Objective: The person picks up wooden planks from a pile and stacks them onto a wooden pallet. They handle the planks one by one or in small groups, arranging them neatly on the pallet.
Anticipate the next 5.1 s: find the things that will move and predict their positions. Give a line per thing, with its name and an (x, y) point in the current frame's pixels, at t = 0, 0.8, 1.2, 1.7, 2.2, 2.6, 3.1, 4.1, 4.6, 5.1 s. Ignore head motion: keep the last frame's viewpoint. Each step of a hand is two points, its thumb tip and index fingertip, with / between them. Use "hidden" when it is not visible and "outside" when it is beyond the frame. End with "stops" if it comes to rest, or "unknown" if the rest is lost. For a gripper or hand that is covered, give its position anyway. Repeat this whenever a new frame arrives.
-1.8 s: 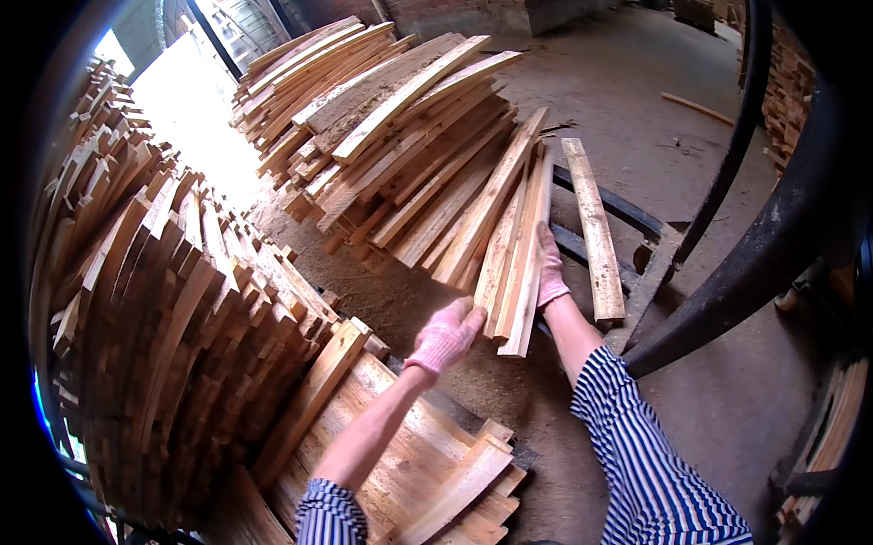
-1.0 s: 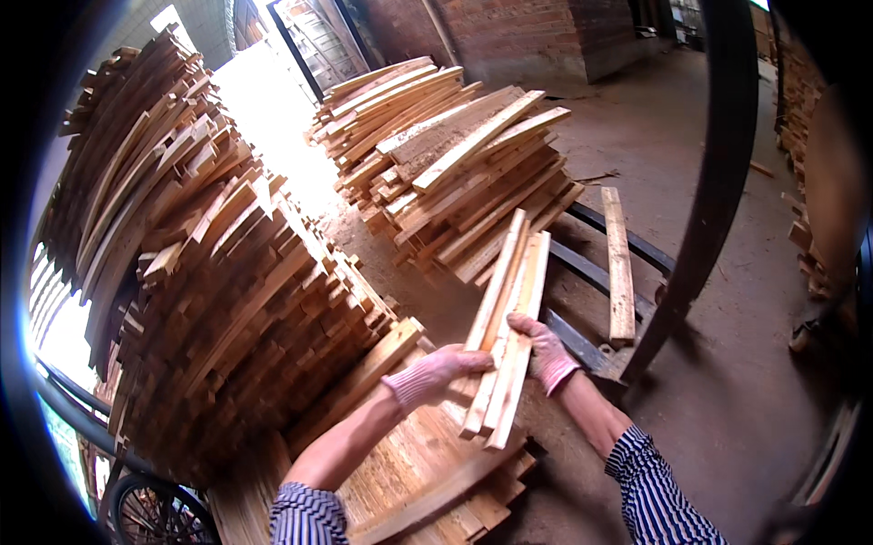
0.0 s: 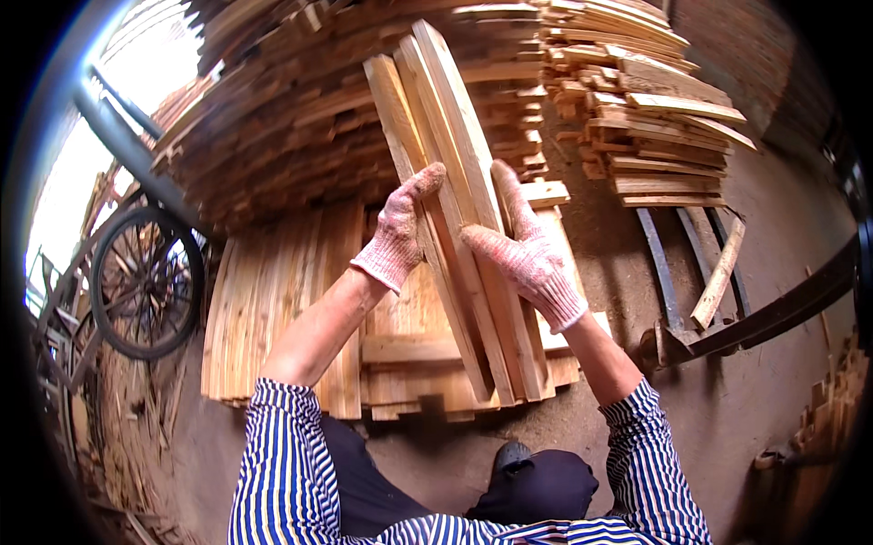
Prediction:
bundle of wooden planks: (457, 225) (325, 323) (358, 317) (380, 287) (404, 294) stops
rough wooden plank: (720, 272) (720, 272) (720, 272) (720, 272) (720, 272) (719, 265) (684, 211) (669, 296) (660, 334) (554, 279)
pair of pale wooden planks: hidden hidden hidden hidden hidden (671, 195) (671, 195) (656, 280) (639, 311) (518, 245)
left hand: (419, 173)/(440, 167) (302, 270)/(329, 274) (311, 253)/(348, 264) (372, 236)/(391, 236) (388, 269)/(383, 240) (382, 276)/(378, 244) (379, 282)/(378, 247) (644, 252)/(636, 289) (660, 317)/(649, 312) (525, 277)/(507, 237)
right hand: (459, 240)/(501, 169) (333, 303)/(356, 263) (400, 295)/(417, 257) (366, 287)/(398, 252) (489, 258)/(507, 236) (699, 277)/(706, 284) (627, 185)/(614, 205) (630, 338)/(593, 335) (650, 353)/(654, 331) (542, 321)/(565, 249)

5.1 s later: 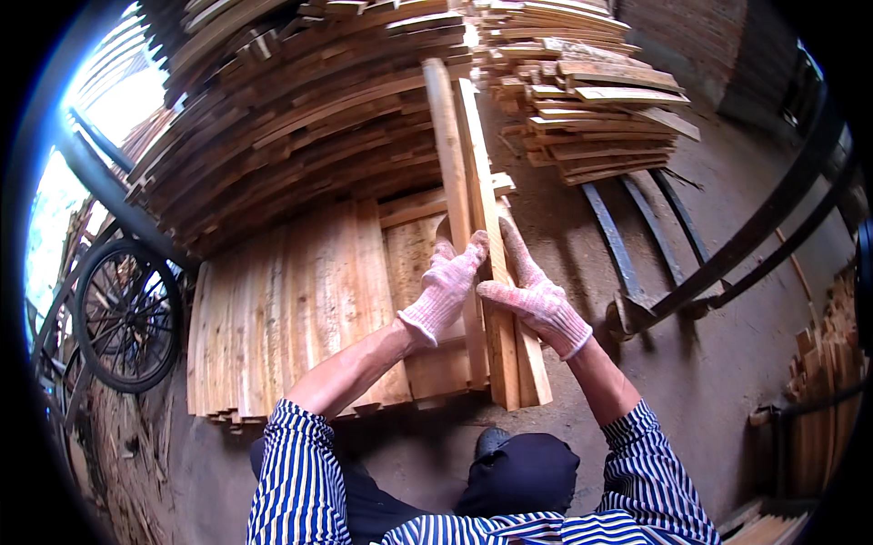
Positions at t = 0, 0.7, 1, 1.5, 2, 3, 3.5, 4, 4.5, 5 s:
rough wooden plank: (502, 259) (396, 281) (371, 288) (381, 303) (381, 303) hidden hidden hidden hidden hidden
pair of pale wooden planks: (464, 232) (351, 316) (344, 323) (431, 291) (407, 292) (407, 292) (407, 292) (407, 292) hidden hidden
pair of wooden planks: hidden hidden hidden hidden hidden (625, 192) (652, 274) (602, 328) (465, 270) (429, 287)
left hand: (477, 262)/(459, 229) (319, 268)/(363, 283) (307, 275)/(357, 283) (376, 268)/(366, 251) (361, 285)/(356, 256) (351, 297)/(341, 266) (590, 264)/(600, 295) (591, 272)/(619, 295) (431, 230)/(409, 215) (398, 266)/(385, 237)
right hand: (489, 292)/(507, 229) (403, 310)/(409, 280) (366, 303)/(378, 291) (419, 291)/(434, 251) (408, 266)/(427, 233) (604, 203)/(599, 206) (649, 311)/(620, 310) (595, 440)/(614, 394) (462, 286)/(472, 250) (546, 207)/(542, 215)

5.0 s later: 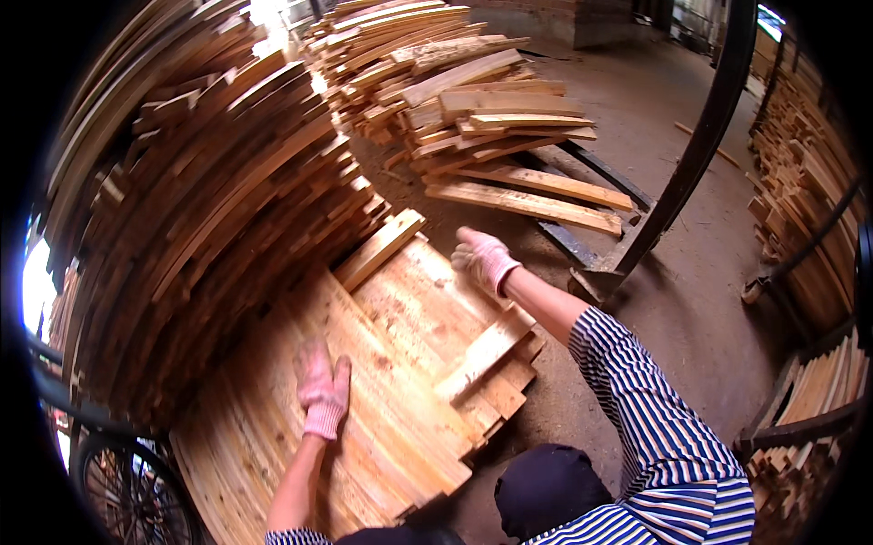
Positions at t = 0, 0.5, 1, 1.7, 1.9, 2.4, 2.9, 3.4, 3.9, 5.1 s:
pair of wooden planks: (535, 195) (536, 195) (540, 215) (527, 244) (536, 208) (413, 323) (413, 341) (424, 352) (417, 351) (417, 351)
bundle of wooden planks: hidden hidden hidden (530, 182) (530, 182) (530, 182) (530, 182) (530, 182) (548, 159) (527, 215)
left hand: (345, 361)/(317, 338) (343, 379)/(315, 352) (343, 375)/(317, 347) (343, 367)/(318, 345) (346, 358)/(321, 337) (312, 290)/(357, 264) (329, 306)/(374, 292) (358, 331)/(332, 313) (354, 351)/(329, 326) (516, 227)/(494, 217)
right hand: (459, 227)/(457, 236) (503, 216)/(506, 170) (513, 230)/(503, 209) (529, 252)/(516, 237) (539, 209)/(532, 202) (362, 315)/(342, 270) (375, 342)/(363, 292) (369, 321)/(373, 292) (506, 178)/(531, 181) (534, 250)/(530, 250)

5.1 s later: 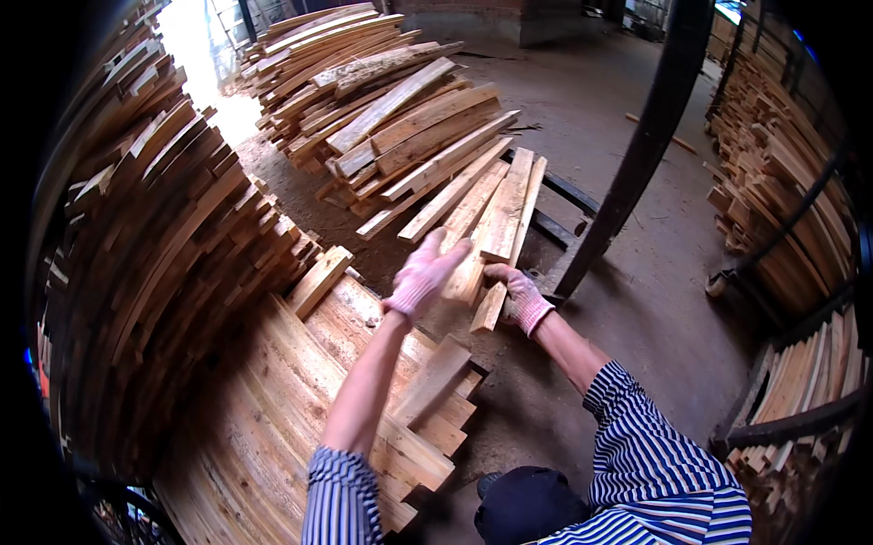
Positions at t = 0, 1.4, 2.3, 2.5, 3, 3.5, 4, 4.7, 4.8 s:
bundle of wooden planks: (494, 234) (145, 453) (371, 415) (370, 399) (491, 256) (557, 255) (470, 303) (419, 322) (419, 322)
flat pale wooden plank: hidden (488, 229) (488, 229) (488, 229) (451, 232) (543, 280) (457, 313) (431, 320) (431, 320)
pair of wooden planks: (454, 191) (454, 191) (454, 191) (454, 191) (454, 191) (454, 191) (454, 191) (454, 191) (478, 169)
left hand: (486, 244)/(466, 231) (187, 390)/(197, 331) (289, 353)/(338, 357) (279, 320)/(328, 323) (453, 264)/(437, 260) (555, 338)/(542, 333) (497, 394)/(479, 353) (342, 304)/(331, 292) (349, 300)/(338, 287)
right hand: (510, 263)/(507, 263) (273, 431)/(248, 340) (396, 351)/(392, 336) (361, 365)/(374, 312) (495, 248)/(514, 218) (519, 243)/(525, 230) (441, 309)/(443, 263) (418, 212)/(423, 227) (429, 195)/(430, 206)

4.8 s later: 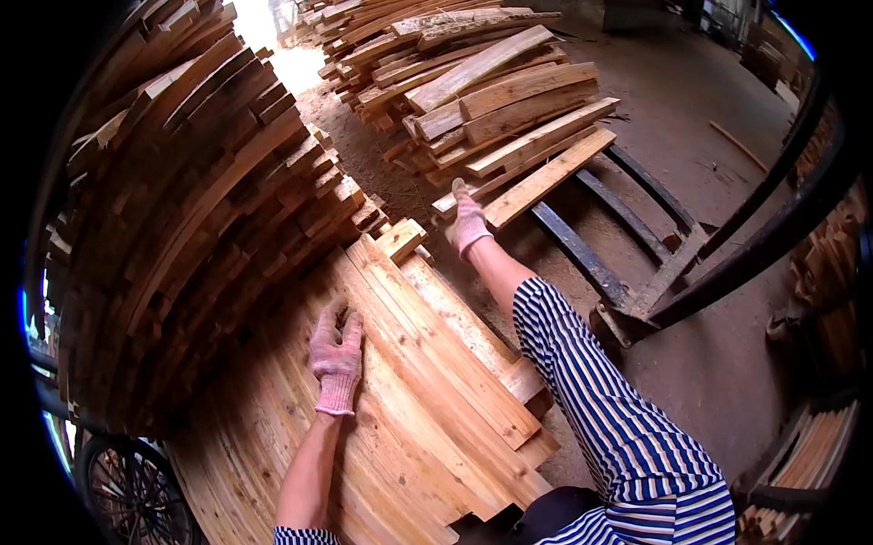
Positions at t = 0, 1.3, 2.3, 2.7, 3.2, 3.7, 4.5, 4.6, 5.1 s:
pair of wooden planks: (543, 178) (563, 235) (504, 413) (481, 399) (465, 343) (434, 306) (428, 305) stops
left hand: (356, 316)/(343, 299) (336, 321)/(326, 308) (454, 296)/(415, 286) (419, 340)/(376, 312) (394, 424)/(376, 375) (347, 515)/(343, 445) (590, 215)/(506, 157) (633, 206)/(546, 158) (474, 363)/(441, 354)
right hand: (448, 191)/(447, 202) (519, 241)/(511, 248) (510, 377)/(511, 303) (458, 347)/(461, 309) (456, 342)/(455, 301) (460, 355)/(459, 314) (751, 186)/(743, 144) (770, 168)/(766, 131) (772, 181)/(770, 159)

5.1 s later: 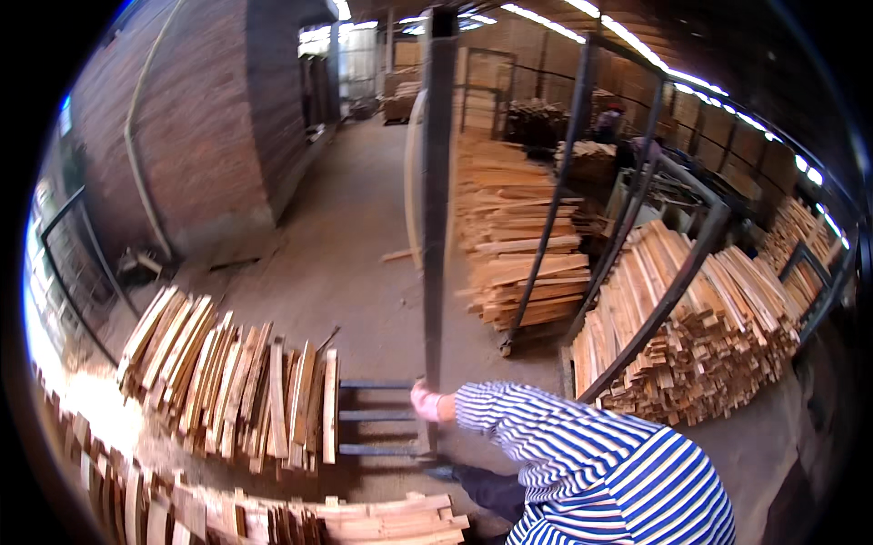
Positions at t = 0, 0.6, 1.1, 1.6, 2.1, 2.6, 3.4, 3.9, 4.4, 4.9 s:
thick bundle of wooden planks: (293, 402) (293, 402) (293, 402) (302, 407) (325, 403) (332, 411) (348, 502) outside outside outside
left hand: (404, 515)/(395, 520) outside (300, 487)/(307, 499) (296, 455)/(306, 465) (337, 419)/(332, 426) (339, 429)/(336, 440) (369, 509)/(369, 521) outside outside outside
right hand: (430, 406)/(425, 395) (452, 407)/(448, 402) (363, 464)/(367, 449) (310, 420)/(331, 415) (343, 425)/(345, 425) (345, 429)/(351, 437) (371, 504)/(383, 508) outside outside outside

